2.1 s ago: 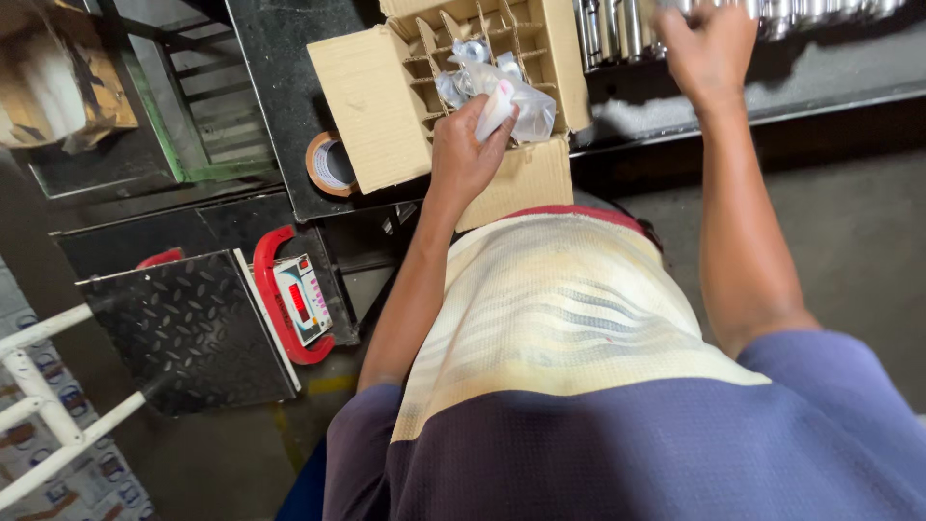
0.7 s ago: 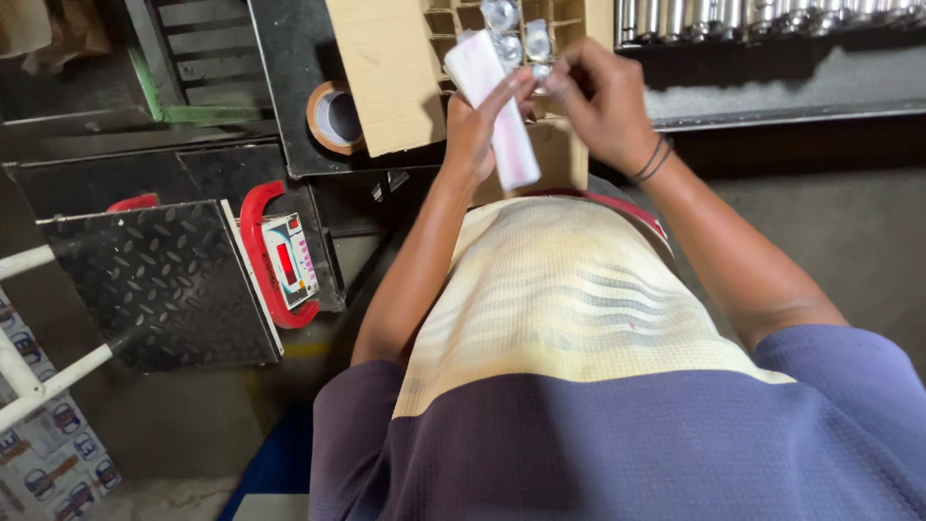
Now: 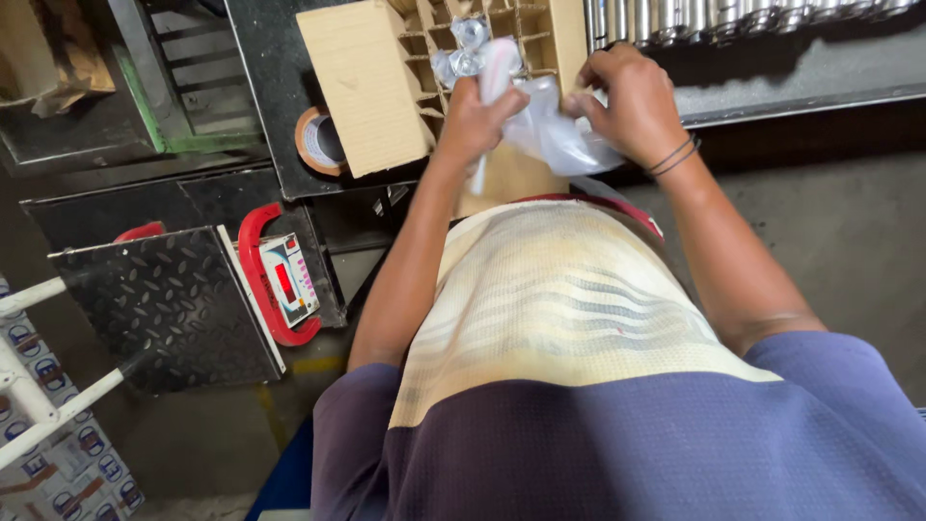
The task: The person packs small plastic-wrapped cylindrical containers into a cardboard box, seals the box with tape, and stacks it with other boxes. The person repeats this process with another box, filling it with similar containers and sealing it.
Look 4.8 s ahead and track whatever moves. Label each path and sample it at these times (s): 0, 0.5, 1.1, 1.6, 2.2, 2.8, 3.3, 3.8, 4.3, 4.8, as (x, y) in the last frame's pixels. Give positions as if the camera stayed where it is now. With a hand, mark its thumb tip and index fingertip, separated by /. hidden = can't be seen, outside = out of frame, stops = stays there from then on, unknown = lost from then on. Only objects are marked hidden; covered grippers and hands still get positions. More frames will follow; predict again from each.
stack of plastic bags: (489, 104) (483, 92) (463, 135) (453, 174) (517, 92) (476, 103) (445, 163) (440, 182) (512, 82) (510, 92)
steel cylinder: hidden (659, 7) (535, 146) (479, 70) hidden hidden hidden hidden hidden hidden
clear plastic bag: (558, 130) (528, 90) (522, 123) (470, 62) hidden hidden hidden hidden hidden hidden
steel cylinder: hidden hidden hidden hidden hidden (608, 23) (496, 144) (446, 136) stops
clear plastic bag: hidden hidden hidden hidden hidden (501, 85) (480, 133) (452, 135) (442, 137) (442, 137)
clear plastic bag: hidden hidden hidden hidden hidden hidden hidden hidden (538, 118) (545, 77)
left hand: (528, 97)/(518, 81) (500, 97)/(492, 103) (475, 105)/(485, 105) (447, 145)/(457, 138) (541, 97)/(533, 91) (492, 98)/(486, 103) (433, 119)/(444, 114) (438, 149)/(448, 136) (531, 99)/(518, 88) (528, 95)/(518, 100)
right hand: (557, 102)/(570, 86) (646, 21)/(676, 6) (534, 127)/(527, 98) (479, 93)/(497, 65) (548, 113)/(547, 76) (623, 35)/(620, 56) (497, 116)/(482, 116) (468, 119)/(443, 104) (551, 120)/(564, 88) unknown

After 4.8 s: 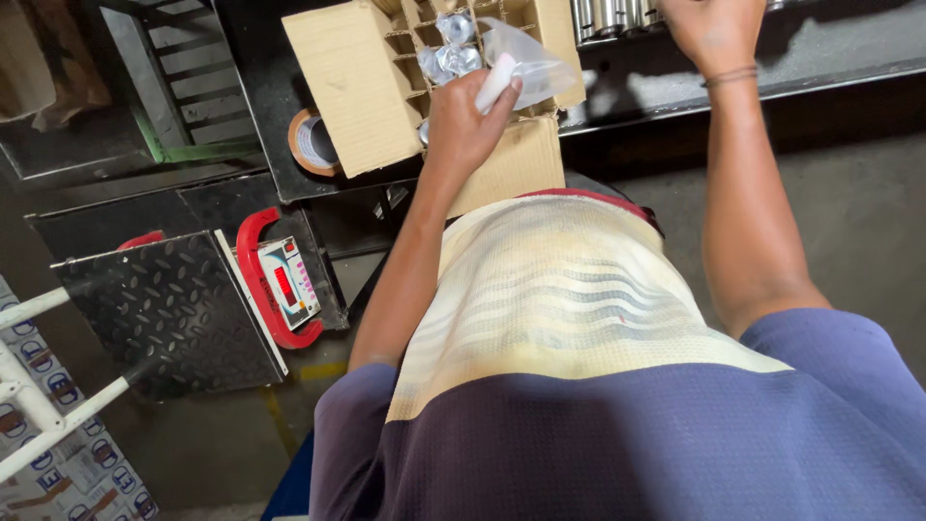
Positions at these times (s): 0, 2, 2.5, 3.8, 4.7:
stack of plastic bags: (495, 82) (488, 86) (483, 113) (509, 126) (504, 94)
steel cylinder: hidden (654, 8) (534, 107) hidden hidden
clear plastic bag: hidden (522, 74) (531, 110) hidden hidden
left hand: (513, 84)/(504, 91) (504, 90)/(496, 96) (503, 85)/(510, 83) (519, 84)/(521, 81) (527, 87)/(519, 90)

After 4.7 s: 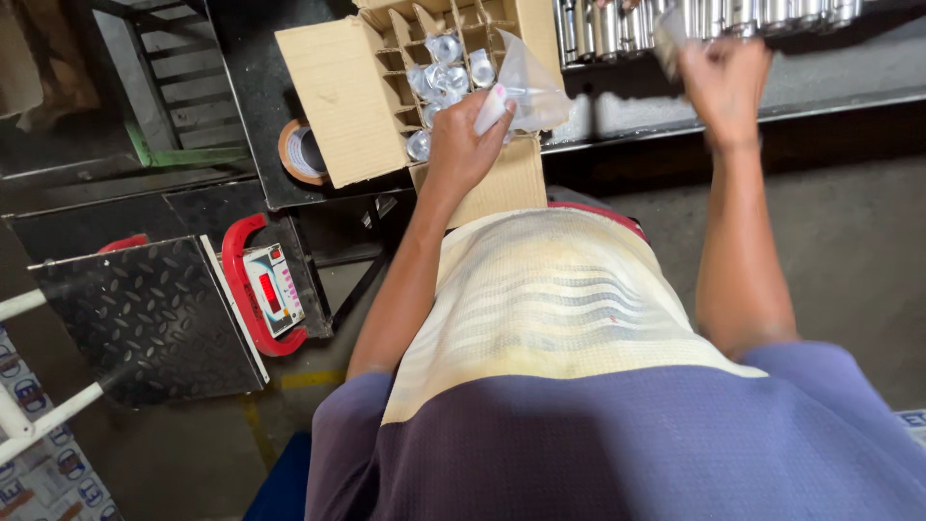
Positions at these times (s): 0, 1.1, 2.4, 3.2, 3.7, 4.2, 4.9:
stack of plastic bags: (491, 110) (455, 167) (488, 118) (435, 185) (450, 152) (466, 127) (468, 113)
steel cylinder: (671, 41) hidden (479, 43) stops
clear plastic bag: (531, 87) hidden (479, 43) stops
steel cylinder: hidden hidden (544, 121) (470, 82) (421, 57) stops
clear plastic bag: hidden hidden (506, 84) (453, 67) (421, 57) stops
clear plastic bag: hidden hidden hidden hidden (484, 153) (527, 127) (480, 80)
left hand: (512, 104)/(505, 106) (454, 138)/(460, 127) (501, 115)/(506, 108) (425, 146)/(437, 144) (453, 113)/(458, 99) (497, 99)/(493, 99) (486, 109)/(475, 111)

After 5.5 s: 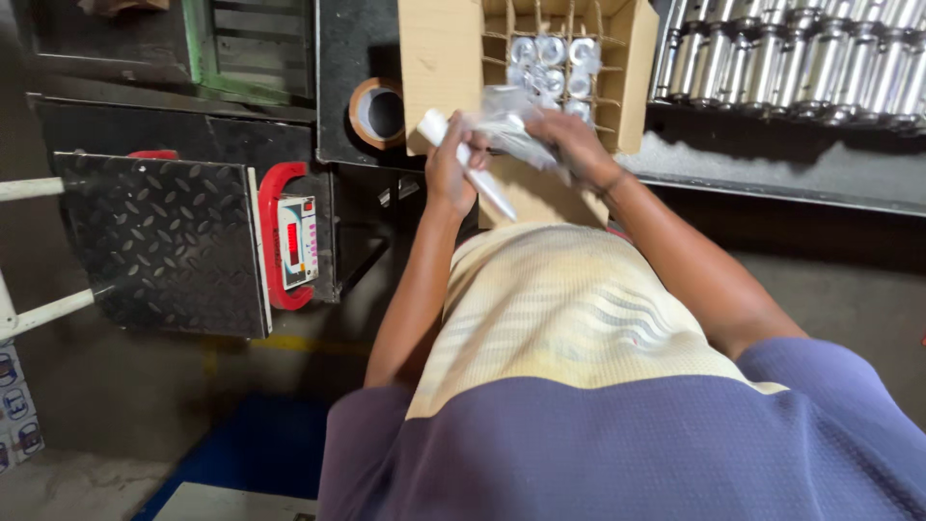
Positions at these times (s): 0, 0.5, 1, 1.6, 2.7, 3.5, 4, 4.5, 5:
stack of plastic bags: (467, 162) (477, 178) (525, 107) (537, 103) (465, 192) (497, 138) (519, 104) (561, 131) (465, 185)
steel cylinder: (524, 142) (498, 113) hidden hidden hidden hidden hidden (492, 118) (492, 118)
clear plastic bag: (512, 123) (498, 113) hidden hidden hidden hidden hidden (492, 118) (492, 118)
steel cylinder: hidden hidden hidden (709, 74) (495, 91) stops
clear plastic bag: hidden hidden (572, 143) (565, 115) (495, 91) stops
steel cylinder: hidden hidden hidden hidden hidden hidden hidden (590, 126) (495, 64)
clear plastic bag: hidden hidden hidden hidden hidden (572, 159) (568, 110) (537, 125) (495, 64)
left hand: (460, 116)/(468, 129) (479, 149)/(489, 143) (552, 122)/(546, 125) (557, 106)/(548, 104) (462, 142)/(468, 156) (528, 119)/(525, 113) (541, 109)/(530, 112) (558, 131)/(566, 126) (464, 141)/(467, 144)
right hand: (523, 121)/(517, 104) (506, 111)/(487, 87) (575, 134)/(584, 112) (715, 101)/(708, 112) (484, 84)/(478, 56) (572, 130)/(578, 125) (744, 109)/(780, 105) (589, 134)/(584, 113) (475, 78)/(467, 54)

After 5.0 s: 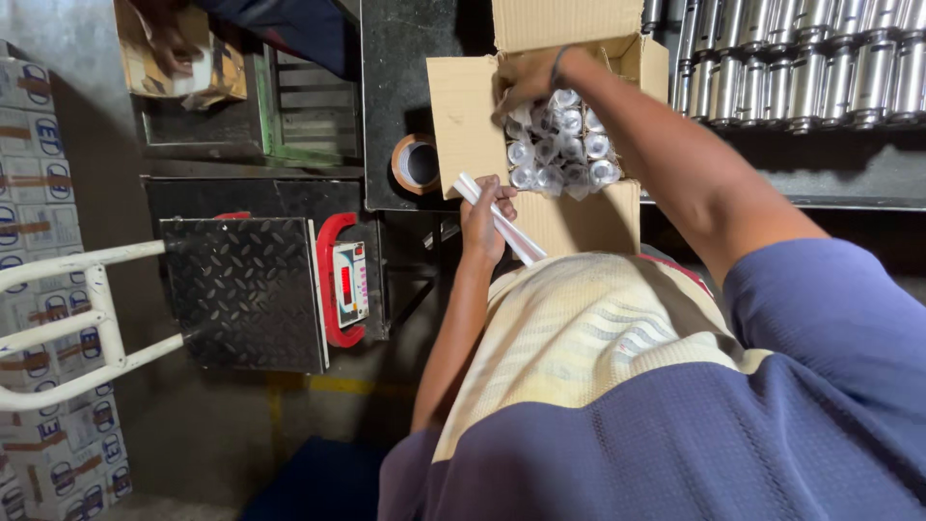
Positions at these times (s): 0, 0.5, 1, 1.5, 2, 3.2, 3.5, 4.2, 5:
stack of plastic bags: (499, 220) (521, 193) (569, 184) (555, 148) (587, 158) (551, 180) (580, 183) (614, 142) (584, 142)
steel cylinder: hidden hidden hidden hidden (643, 161) (518, 76) stops
clear plastic bag: hidden hidden (616, 122) (599, 160) (617, 134) (518, 76) stops
clear plastic bag: hidden hidden hidden hidden hidden hidden hidden (637, 169) (589, 100)
left hand: (495, 179)/(499, 182) (515, 161)/(516, 145) (575, 145)/(577, 130) (578, 157)/(566, 154) (605, 162)/(600, 151) (563, 149)/(567, 137) (590, 151)/(598, 131) (618, 155)/(618, 156) (589, 152)/(587, 136)
right hand: (501, 122)/(492, 102) (539, 160)/(547, 145) (620, 132)/(619, 138) (704, 139)/(744, 113) (664, 179)/(657, 160) (597, 148)/(603, 145) (633, 133)/(629, 139) (636, 169)/(637, 147) (719, 108)/(697, 126)

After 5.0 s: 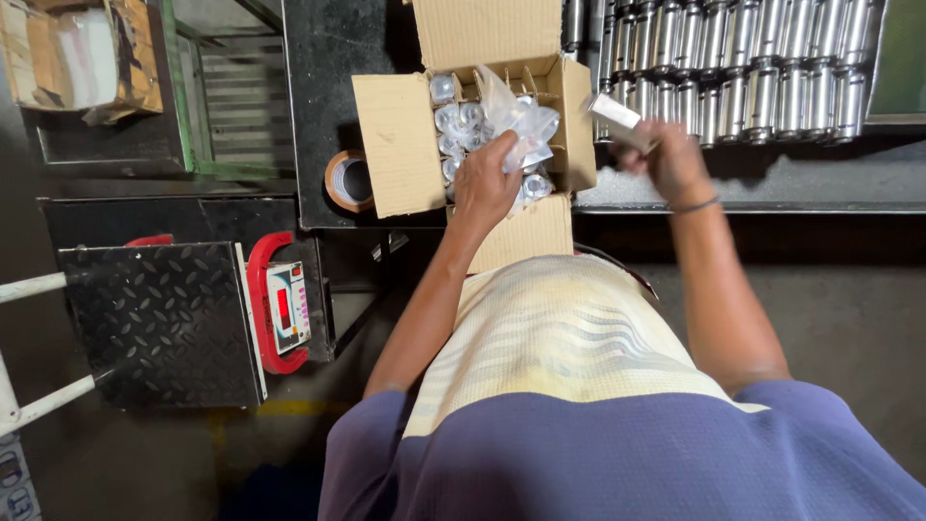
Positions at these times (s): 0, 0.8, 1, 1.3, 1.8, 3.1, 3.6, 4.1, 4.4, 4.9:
stack of plastic bags: (514, 153) (441, 215) (456, 209) (463, 206) (456, 207) (537, 163) (461, 199) (512, 205) (516, 171) (513, 162)
steel cylinder: (622, 123) (535, 148) (481, 92) (479, 99) (472, 84) stops
clear plastic bag: (515, 113) (512, 139) (470, 86) stops
steel cylinder: hidden hidden hidden hidden hidden (583, 170) (534, 76) (500, 82) stops
clear plastic bag: hidden hidden hidden hidden hidden (560, 148) (517, 55) (500, 82) stops
left hand: (519, 163)/(516, 148) (450, 180)/(455, 187) (460, 182)/(465, 177) (469, 177)/(476, 172) (464, 183)/(463, 164) (557, 162)/(559, 157) (460, 165)/(461, 168) (497, 166)/(500, 149) (517, 148)/(522, 132) (541, 152)/(539, 151)
right hand: (636, 121)/(618, 137) (531, 154)/(531, 130) (488, 100)/(497, 49) (471, 114)/(475, 67) (482, 146)/(488, 118) (606, 183)/(599, 165) (521, 98)/(540, 58) (536, 153)/(542, 152) (553, 157)/(563, 150) (597, 156)/(596, 153)

